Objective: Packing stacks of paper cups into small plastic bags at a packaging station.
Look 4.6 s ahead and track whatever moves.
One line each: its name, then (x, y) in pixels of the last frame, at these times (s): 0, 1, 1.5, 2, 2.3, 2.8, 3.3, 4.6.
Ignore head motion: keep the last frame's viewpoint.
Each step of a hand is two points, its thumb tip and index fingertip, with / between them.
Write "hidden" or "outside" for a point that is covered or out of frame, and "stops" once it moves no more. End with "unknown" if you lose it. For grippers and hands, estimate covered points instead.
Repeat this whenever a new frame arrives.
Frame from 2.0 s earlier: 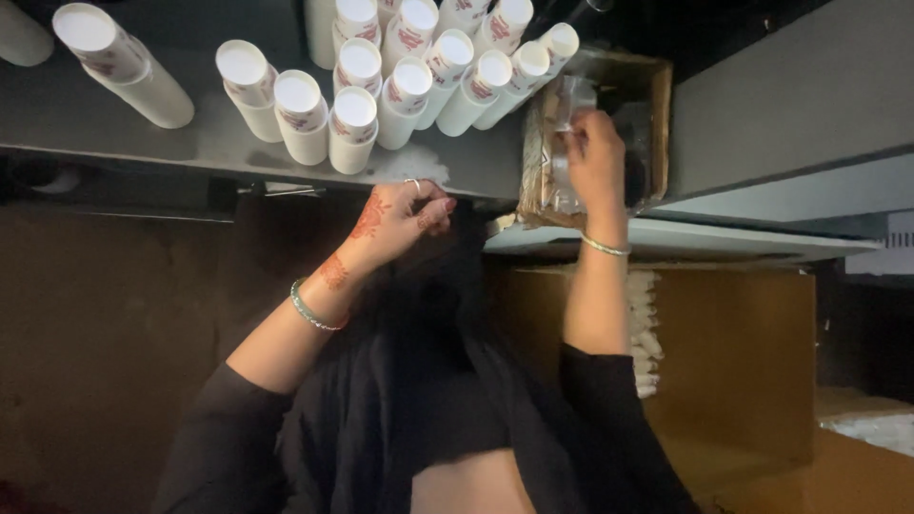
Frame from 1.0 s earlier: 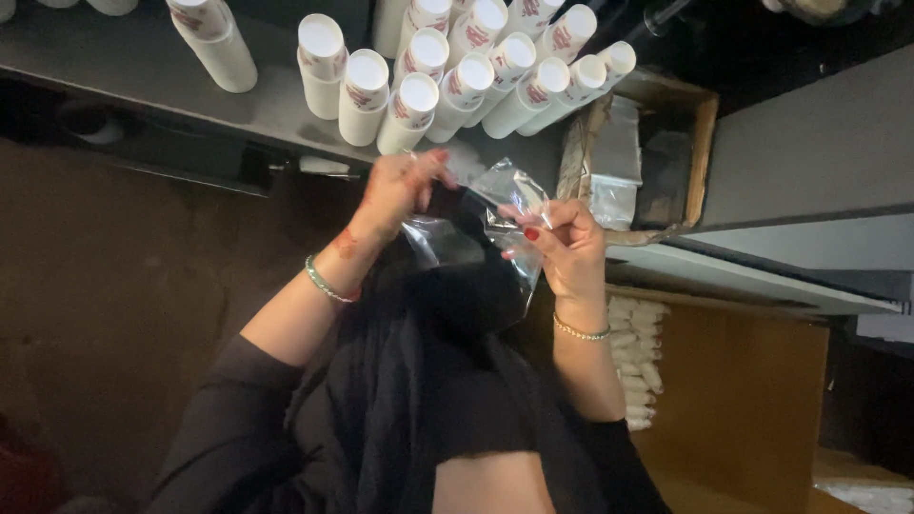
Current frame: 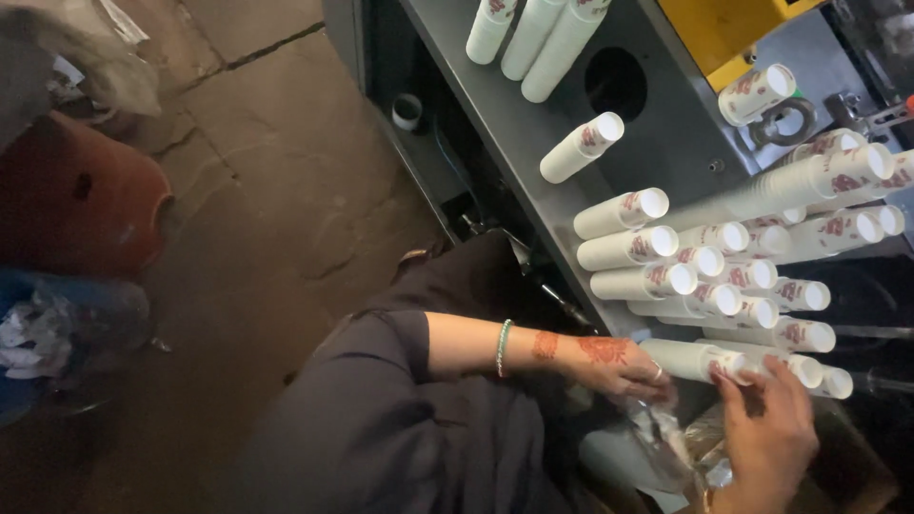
stack of white paper cups: (693, 361) (712, 346) (697, 366) (628, 436) (607, 457) outside hidden hidden
stack of white paper cups: (778, 366) (778, 366) (778, 366) (778, 366) (778, 366) (778, 366) (765, 385) (745, 387)
clear plastic bag: (660, 435) (700, 450) (715, 366) (637, 431) (627, 457) outside hidden hidden
clear plastic bag: hidden hidden hidden hidden hidden (597, 407) (601, 407) (680, 445)
left hand: (654, 403)/(665, 403) (693, 409)/(703, 400) (668, 343)/(665, 341) (707, 375)/(712, 367) (664, 466)/(670, 448) (663, 415)/(655, 416) (647, 396)/(643, 400) (689, 409)/(685, 413)
right hand: (723, 381)/(750, 385) (722, 402)/(721, 399) (707, 368)/(713, 358) (705, 391)/(709, 391) (748, 450)/(753, 449) outside (772, 378)/(807, 402) (708, 431)/(692, 431)

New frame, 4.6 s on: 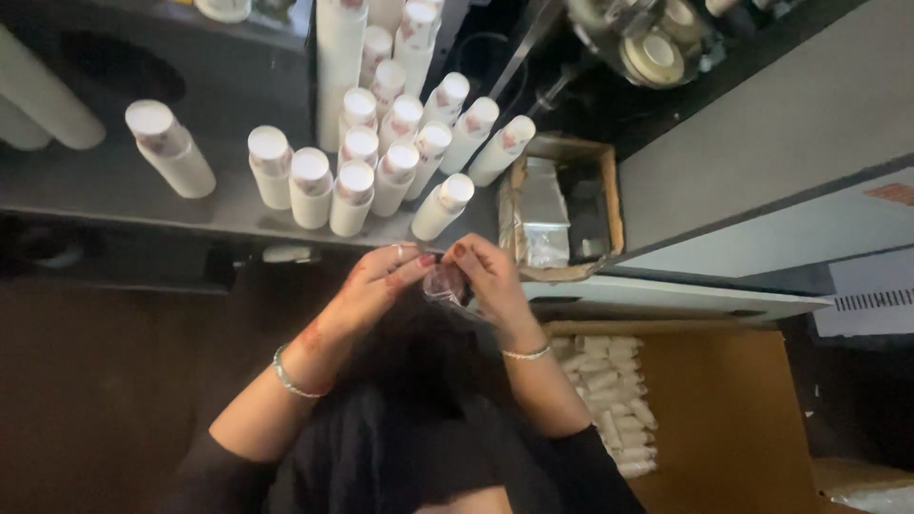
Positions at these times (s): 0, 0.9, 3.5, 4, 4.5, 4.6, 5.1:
stack of white paper cups: (443, 207) (438, 239) hidden hidden hidden hidden hidden
long stack of white paper cups: hidden hidden outside (395, 249) (462, 190) (443, 204) (437, 186)
clear plastic bag: (450, 288) (459, 228) hidden hidden hidden hidden hidden
left hand: (428, 262)/(434, 264) (404, 245)/(408, 242) (462, 218)/(458, 216) (298, 184)/(351, 188) (409, 253)/(391, 228) (413, 253)/(395, 230) (394, 238)/(388, 246)
right hand: (454, 261)/(450, 269) (449, 224)/(445, 216) outside (460, 295)/(453, 260) (514, 203)/(512, 146) (454, 211)/(462, 171) (415, 215)/(431, 173)

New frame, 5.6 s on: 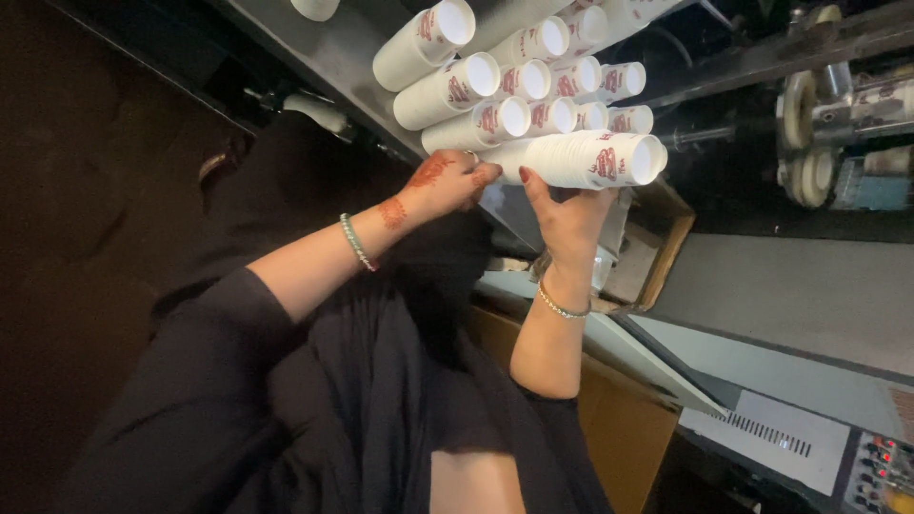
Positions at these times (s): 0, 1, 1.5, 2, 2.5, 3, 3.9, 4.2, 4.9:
stack of white paper cups: (316, 7) (316, 7) (316, 7) outside (405, 183) (475, 170) (478, 143) stops
long stack of white paper cups: (571, 158) (500, 163) (496, 163) (523, 167) (545, 167) stops
left hand: (500, 170)/(478, 196) (451, 179)/(441, 181) (457, 166)/(444, 179) outside (384, 201)/(388, 156) (397, 176)/(389, 171) unknown
right hand: (522, 175)/(560, 146) (465, 178)/(500, 163) (520, 172)/(534, 160) (542, 169)/(562, 163) (462, 227)/(477, 193) (453, 182)/(489, 164) (466, 184)/(482, 166) (466, 184)/(479, 165) (501, 201)/(523, 173)

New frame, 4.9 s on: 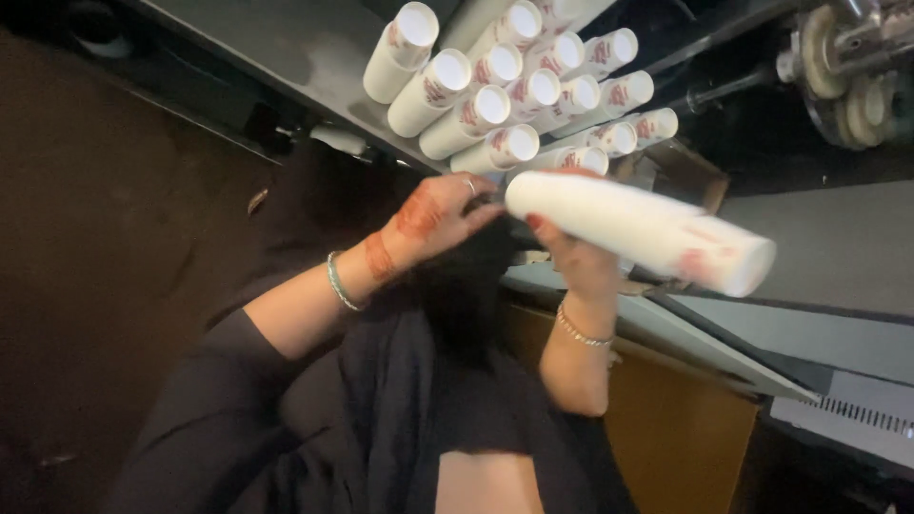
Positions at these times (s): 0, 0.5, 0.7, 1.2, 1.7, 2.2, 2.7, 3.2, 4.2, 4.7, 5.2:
stack of white paper cups: (493, 151) (518, 145) (527, 142) (548, 137) (534, 143) stops
long stack of white paper cups: (636, 231) (599, 144) (598, 144) (680, 204) (640, 231) (517, 155) (522, 155) (508, 155) (533, 198) (543, 203) (537, 208)
left hand: (498, 212)/(494, 189) (490, 165)/(477, 181) (489, 165)/(476, 183) (537, 159)/(514, 188) (453, 179)/(446, 193) (451, 175)/(448, 184) (483, 173)/(472, 190) (489, 182)/(475, 206) (494, 186)/(487, 189) unknown
right hand: (524, 211)/(542, 182) (514, 164)/(546, 127) (512, 166)/(541, 132) (574, 192)/(618, 158) (553, 195)/(582, 167) (466, 188)/(484, 171) (505, 186)/(519, 161) (498, 177)/(520, 137) (515, 209)/(536, 189) (523, 219)/(542, 192) (518, 222)/(535, 198)

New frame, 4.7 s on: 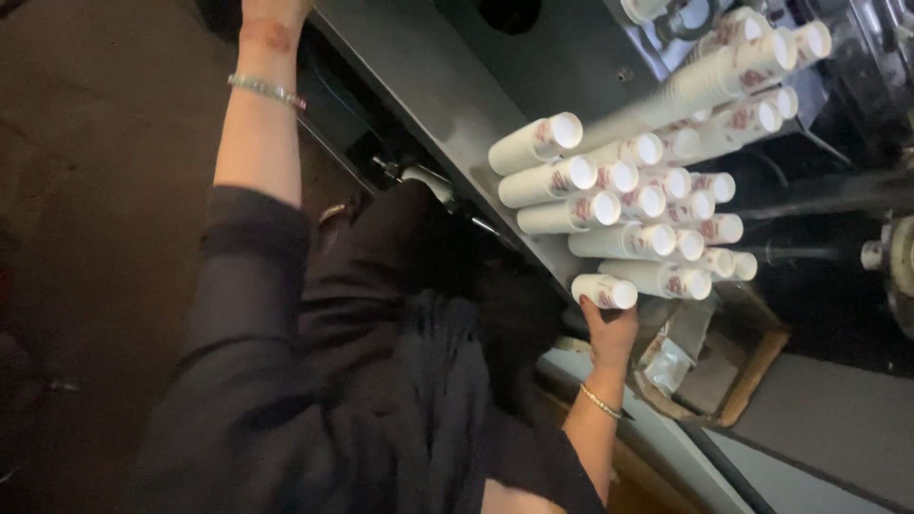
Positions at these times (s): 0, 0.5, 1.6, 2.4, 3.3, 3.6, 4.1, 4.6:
long stack of white paper cups: (604, 291) (600, 293) (597, 265) (596, 241) (615, 247) stops
short stack of paper cups: hidden hidden hidden hidden (544, 300) (486, 190) (488, 128) (488, 128)
clear plastic bag: hidden hidden hidden hidden hidden (692, 315) (685, 343) (596, 353)
right hand: (582, 300)/(606, 281) (576, 301)/(598, 285) (583, 286)/(608, 260) (588, 258)/(619, 236) (534, 327)/(552, 304) (676, 323)/(679, 319) (705, 344)/(709, 339) (613, 372)/(616, 363)

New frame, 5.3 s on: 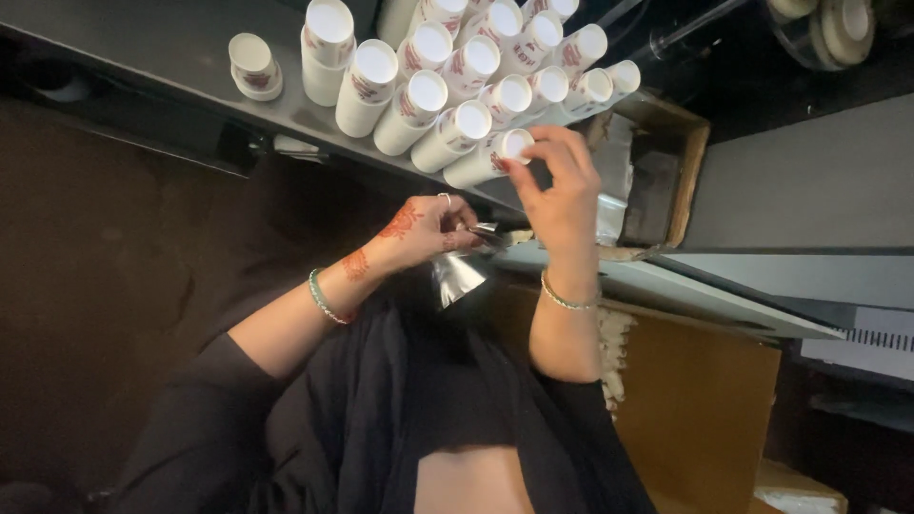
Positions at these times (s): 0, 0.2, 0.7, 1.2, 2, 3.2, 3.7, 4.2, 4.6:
stack of white paper cups: (488, 158) (493, 153) (493, 153) (493, 153) (493, 153) (463, 301) hidden hidden hidden
clear plastic bag: (464, 268) (468, 250) (472, 266) (494, 273) (560, 190) (469, 300) hidden hidden hidden
clear plastic bag: hidden hidden hidden hidden hidden hidden hidden (617, 141) (543, 239)
left hand: (473, 241)/(470, 230) (470, 237)/(469, 227) (465, 220)/(444, 220) (472, 228)/(478, 215) (496, 169)/(503, 171) (500, 290)/(495, 269) (490, 233)/(490, 234) (477, 215)/(476, 218) (527, 216)/(531, 213)
right hand: (505, 164)/(530, 152) (512, 212)/(526, 193) (491, 254)/(482, 258) (516, 245)/(510, 251) (554, 158)/(554, 148) (487, 314)/(513, 291) (628, 196)/(625, 190) (616, 152)/(617, 144) (555, 255)/(554, 248)

